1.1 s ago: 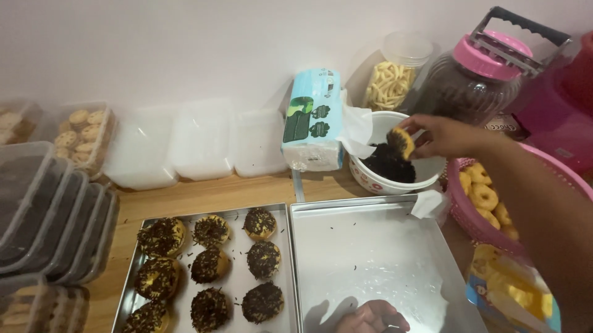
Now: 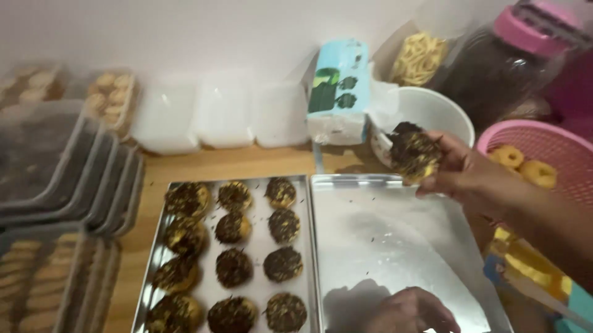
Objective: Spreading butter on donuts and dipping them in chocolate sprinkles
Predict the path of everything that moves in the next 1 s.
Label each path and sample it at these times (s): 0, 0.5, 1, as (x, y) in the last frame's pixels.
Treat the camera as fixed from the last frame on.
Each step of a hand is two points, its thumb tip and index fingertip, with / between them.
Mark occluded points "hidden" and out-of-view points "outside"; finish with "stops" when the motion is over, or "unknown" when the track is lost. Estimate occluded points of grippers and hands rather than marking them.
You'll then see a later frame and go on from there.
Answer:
donut with chocolate sprinkles: (416, 156) (349, 206) (354, 212)
left hand: (414, 302)/(444, 316) (440, 313)/outside (443, 318)/outside
right hand: (424, 187)/(408, 142) (351, 229)/(358, 193) (356, 235)/(366, 202)

